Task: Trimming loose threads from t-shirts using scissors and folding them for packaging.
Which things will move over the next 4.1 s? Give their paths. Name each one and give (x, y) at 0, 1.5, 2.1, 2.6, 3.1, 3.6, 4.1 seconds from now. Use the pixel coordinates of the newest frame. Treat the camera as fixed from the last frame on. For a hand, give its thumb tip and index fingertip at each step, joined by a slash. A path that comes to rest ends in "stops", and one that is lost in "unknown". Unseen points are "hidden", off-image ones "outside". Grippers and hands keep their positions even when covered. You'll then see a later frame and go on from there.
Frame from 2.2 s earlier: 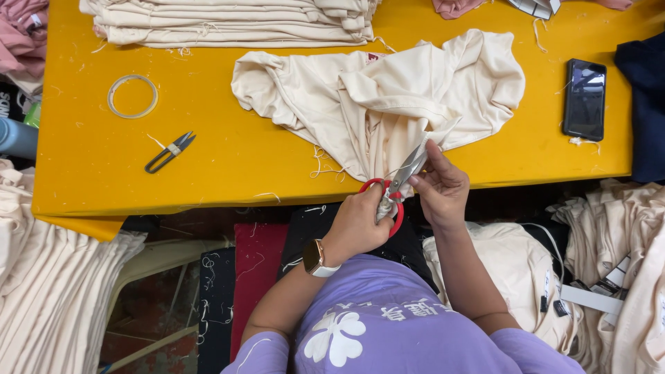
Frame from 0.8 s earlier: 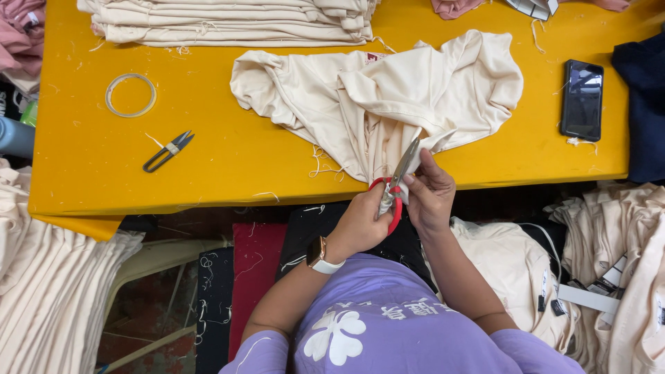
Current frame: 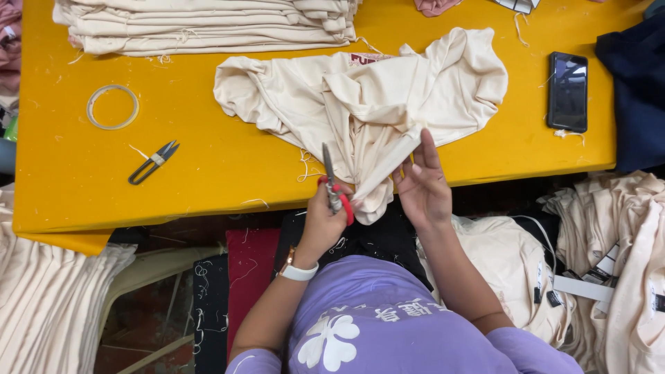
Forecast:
red-handled scissors: (332, 187) (370, 197) (372, 196) (375, 195) (374, 191) (346, 190) (166, 158)
cream FUBU t-shirt: (366, 102) (366, 104) (366, 104) (367, 105) (367, 104) (370, 106) (400, 120)
left hand: (360, 203)/(350, 191) (360, 224)/(355, 212) (362, 222)/(360, 212) (369, 222)/(365, 209) (366, 220)/(366, 206) (344, 220)/(338, 205) (170, 170)/(157, 173)
right hand: (411, 171)/(423, 132) (398, 178)/(422, 142) (402, 175)/(423, 145) (399, 176)/(421, 144) (393, 177)/(416, 143) (394, 178)/(419, 140) (574, 144)/(596, 137)

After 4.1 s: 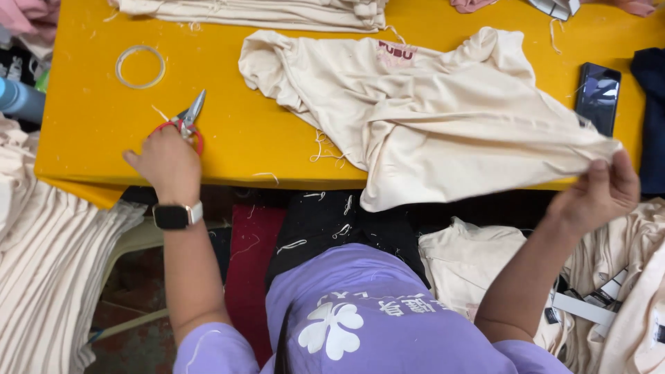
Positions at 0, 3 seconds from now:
red-handled scissors: (187, 125) (174, 117)
cream FUBU t-shirt: (421, 116) outside
left hand: (189, 137)/(177, 138) outside

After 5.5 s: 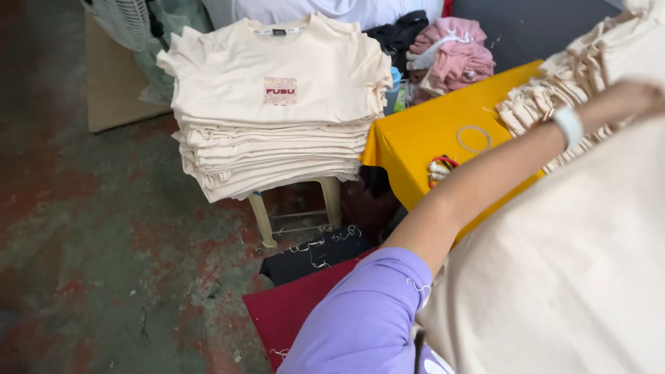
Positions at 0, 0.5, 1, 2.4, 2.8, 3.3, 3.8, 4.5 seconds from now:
cream FUBU t-shirt: (561, 260) (555, 250) (548, 285) (591, 344) outside (624, 331) (567, 358) (580, 264)
left hand: (664, 100)/(655, 111) (601, 160)/(603, 161) (570, 186)/(557, 188) (511, 205)/(507, 194) (626, 169)/(652, 146) (463, 243)/(490, 231) (444, 197)/(438, 200) (425, 187)/(446, 170)

